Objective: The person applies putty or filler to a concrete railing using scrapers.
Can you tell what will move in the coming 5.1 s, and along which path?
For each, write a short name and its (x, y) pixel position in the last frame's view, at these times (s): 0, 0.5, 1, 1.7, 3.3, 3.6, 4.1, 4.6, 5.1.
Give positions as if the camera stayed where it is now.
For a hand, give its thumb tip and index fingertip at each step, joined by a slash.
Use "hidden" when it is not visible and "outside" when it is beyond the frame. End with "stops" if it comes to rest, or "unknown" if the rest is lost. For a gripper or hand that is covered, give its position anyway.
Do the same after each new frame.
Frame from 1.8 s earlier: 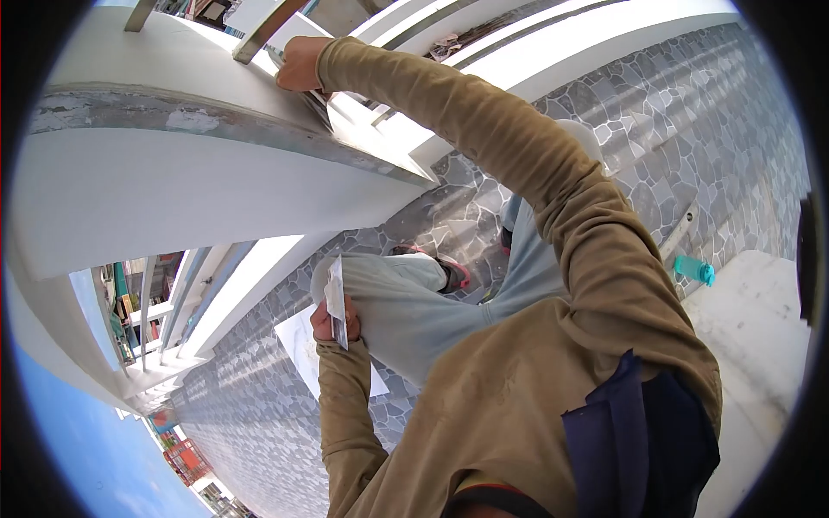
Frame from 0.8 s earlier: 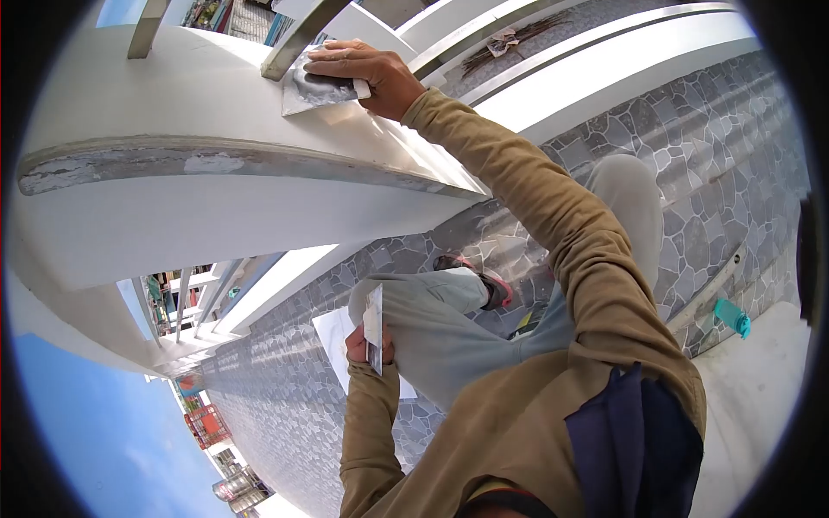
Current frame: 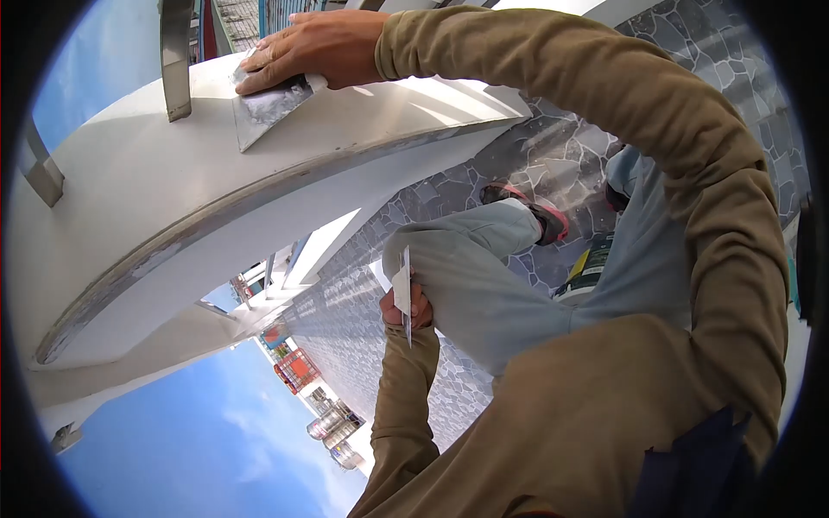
wide metal scraper with putty smears: (269, 104) (237, 112) (267, 96) (388, 156) (312, 32) (269, 82) (236, 104) (228, 114) (234, 89)
metal scraper loaded with white putty: (404, 293) (402, 295) (403, 290) (421, 300) (399, 288) (397, 286) (393, 279) stops
left hand: (396, 287)/(412, 267) (395, 291)/(409, 272) (393, 284)/(410, 264) (396, 300)/(408, 277) (380, 294)/(390, 277) (380, 287)/(392, 272) (389, 281)/(392, 265) (381, 283)/(390, 271) (397, 274)/(393, 261)
right hand: (295, 63)/(233, 91) (259, 95)/(204, 95) (284, 64)/(231, 81) (431, 193)/(401, 188) (350, 36)/(326, 34) (304, 65)/(249, 65) (266, 100)/(214, 87) (266, 92)/(210, 104) (277, 60)/(212, 69)

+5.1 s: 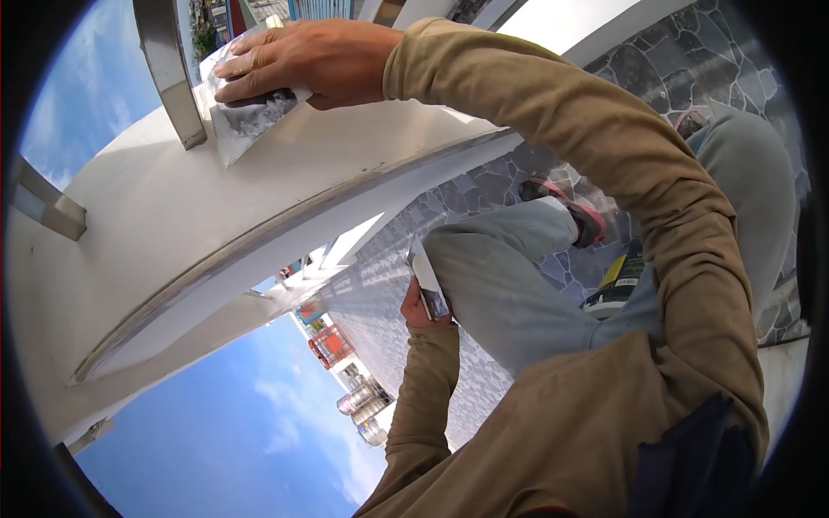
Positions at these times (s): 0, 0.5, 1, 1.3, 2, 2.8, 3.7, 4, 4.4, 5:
wide metal scraper with putty smears: (250, 110) (245, 121) (249, 122) (253, 137) (242, 127) (268, 155) (322, 81) (314, 92) (285, 123) (332, 95)
left hand: (430, 279)/(427, 264) (412, 280)/(425, 263) (421, 279)/(423, 265) (410, 282)/(422, 271) (408, 292)/(420, 280) (409, 286)/(420, 278) (411, 294)/(420, 284) (408, 292)/(416, 279) (410, 293)/(416, 283) (413, 299)/(419, 284)
right hand: (293, 74)/(222, 93) (276, 91)/(214, 110) (288, 69)/(219, 120) (303, 106)/(231, 124) (286, 80)/(217, 125) (320, 117)/(246, 149) (273, 79)/(297, 57) (271, 90)/(291, 78) (267, 128)/(290, 126) (308, 89)/(342, 71)

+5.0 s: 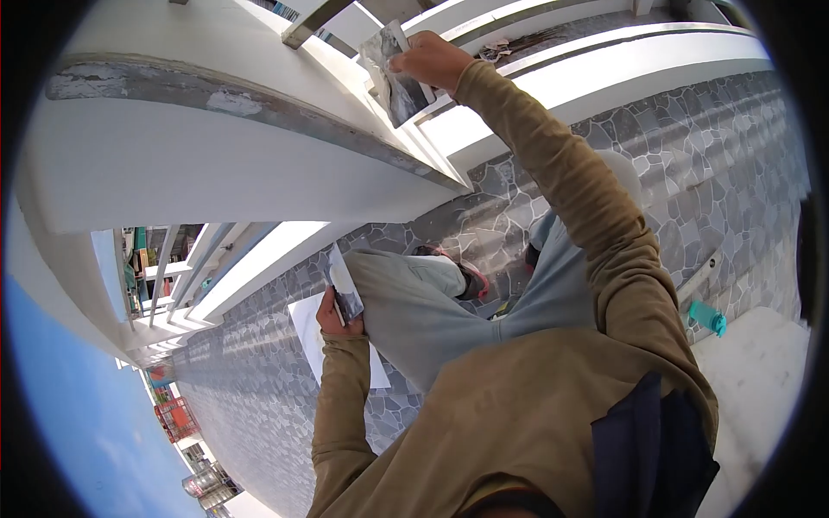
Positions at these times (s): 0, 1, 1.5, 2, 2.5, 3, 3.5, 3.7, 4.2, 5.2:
wide metal scraper with putty smears: (395, 75) (352, 71) (393, 24) (340, 44) (333, 46) (327, 64) (367, 66) (392, 74) (369, 88) (332, 81)
right hand: (394, 62)/(404, 69) (341, 57)/(355, 59) (405, 32)/(398, 27) (361, 51)/(339, 37) (354, 44)/(328, 39) (362, 74)/(329, 58) (394, 87)/(388, 80) (387, 64)/(397, 56) (351, 72)/(359, 77) (355, 98)/(340, 79)

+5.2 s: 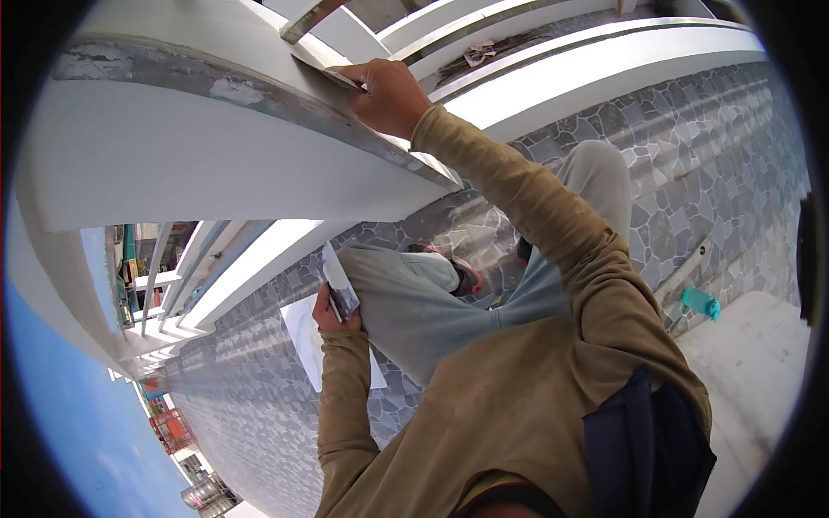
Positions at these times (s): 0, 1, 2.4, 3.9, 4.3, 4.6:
wide metal scraper with putty smears: (329, 74) (384, 86) (388, 104) (315, 105) (392, 84) (350, 88)
right hand: (352, 90)/(337, 73) (394, 92)/(400, 88) (383, 92)/(394, 94) (347, 126)/(323, 103) (384, 75)/(394, 71) (333, 67)/(346, 74)

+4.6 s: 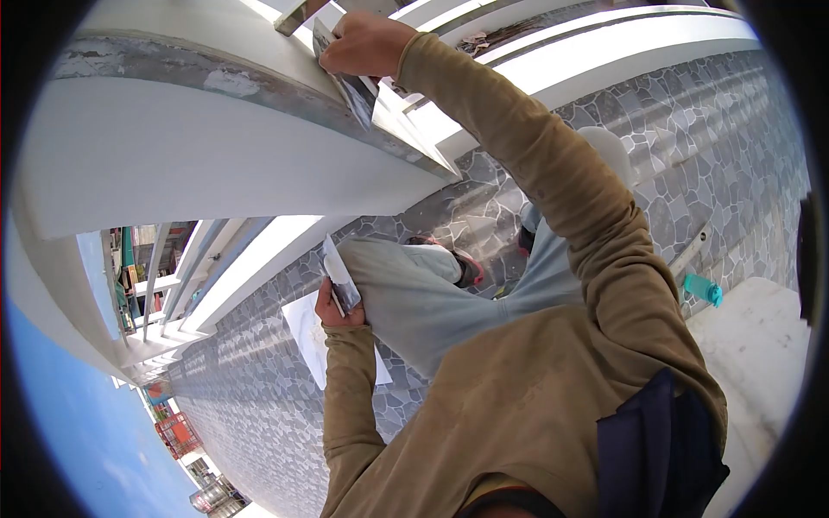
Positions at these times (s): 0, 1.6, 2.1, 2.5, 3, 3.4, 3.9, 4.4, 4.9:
wide metal scraper with putty smears: (347, 78) (289, 52) (355, 115) (358, 95) (349, 50) (376, 117) (321, 69) (326, 116) (362, 92)
right hand: (330, 57)/(343, 64) (284, 7)/(293, 15) (361, 121)/(351, 106) (349, 76)/(359, 76) (370, 66)/(359, 57) (391, 129)/(382, 112) (337, 51)/(341, 56) (352, 142)/(340, 110) (351, 69)/(361, 75)

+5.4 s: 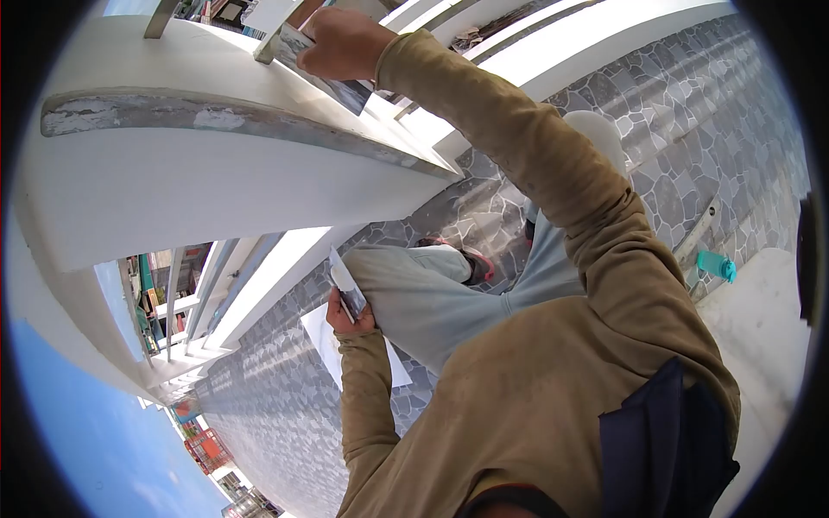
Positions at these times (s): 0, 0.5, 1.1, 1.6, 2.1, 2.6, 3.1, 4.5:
wide metal scraper with putty smears: (321, 71) (356, 85) (310, 27) (300, 50) (297, 60) (293, 83) (326, 56) (295, 76)
right hand: (307, 58)/(311, 47) (349, 76)/(353, 72) (304, 10)/(308, 8) (316, 58)/(309, 49) (312, 64)/(295, 54) (322, 94)/(296, 79) (356, 69)/(343, 62) (323, 85)/(304, 70)

